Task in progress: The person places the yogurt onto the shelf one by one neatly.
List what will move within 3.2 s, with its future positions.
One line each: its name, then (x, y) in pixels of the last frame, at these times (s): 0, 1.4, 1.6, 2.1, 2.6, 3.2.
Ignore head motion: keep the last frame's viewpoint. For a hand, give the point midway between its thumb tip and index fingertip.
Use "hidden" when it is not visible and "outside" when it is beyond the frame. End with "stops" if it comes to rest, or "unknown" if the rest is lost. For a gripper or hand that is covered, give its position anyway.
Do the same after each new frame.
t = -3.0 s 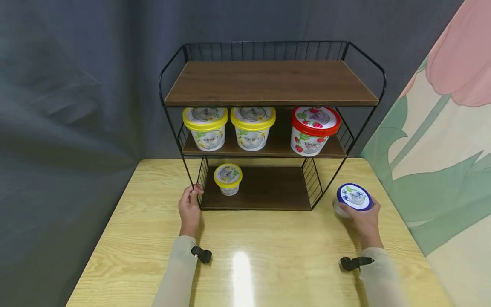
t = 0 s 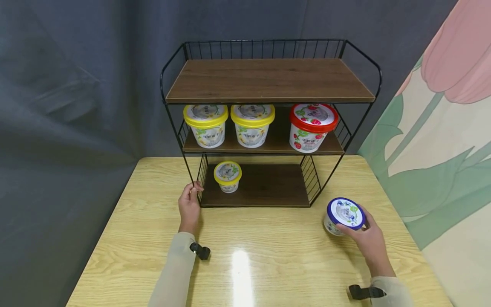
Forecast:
small yogurt cup with blue lid: (344, 217) (289, 197) (283, 194) (277, 183) (275, 176) (274, 177)
right hand: (356, 215) (299, 194) (293, 190) (286, 181) (286, 174) (330, 191)

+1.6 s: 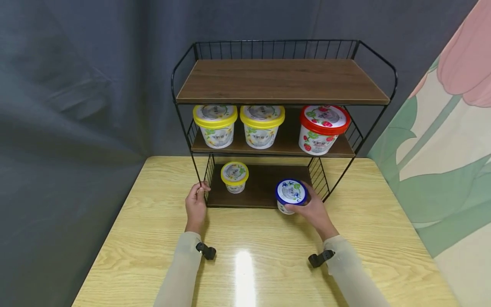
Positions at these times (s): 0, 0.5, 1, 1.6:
small yogurt cup with blue lid: (291, 196) (285, 185) (282, 178) (282, 178)
right hand: (301, 193) (294, 182) (293, 175) (339, 194)

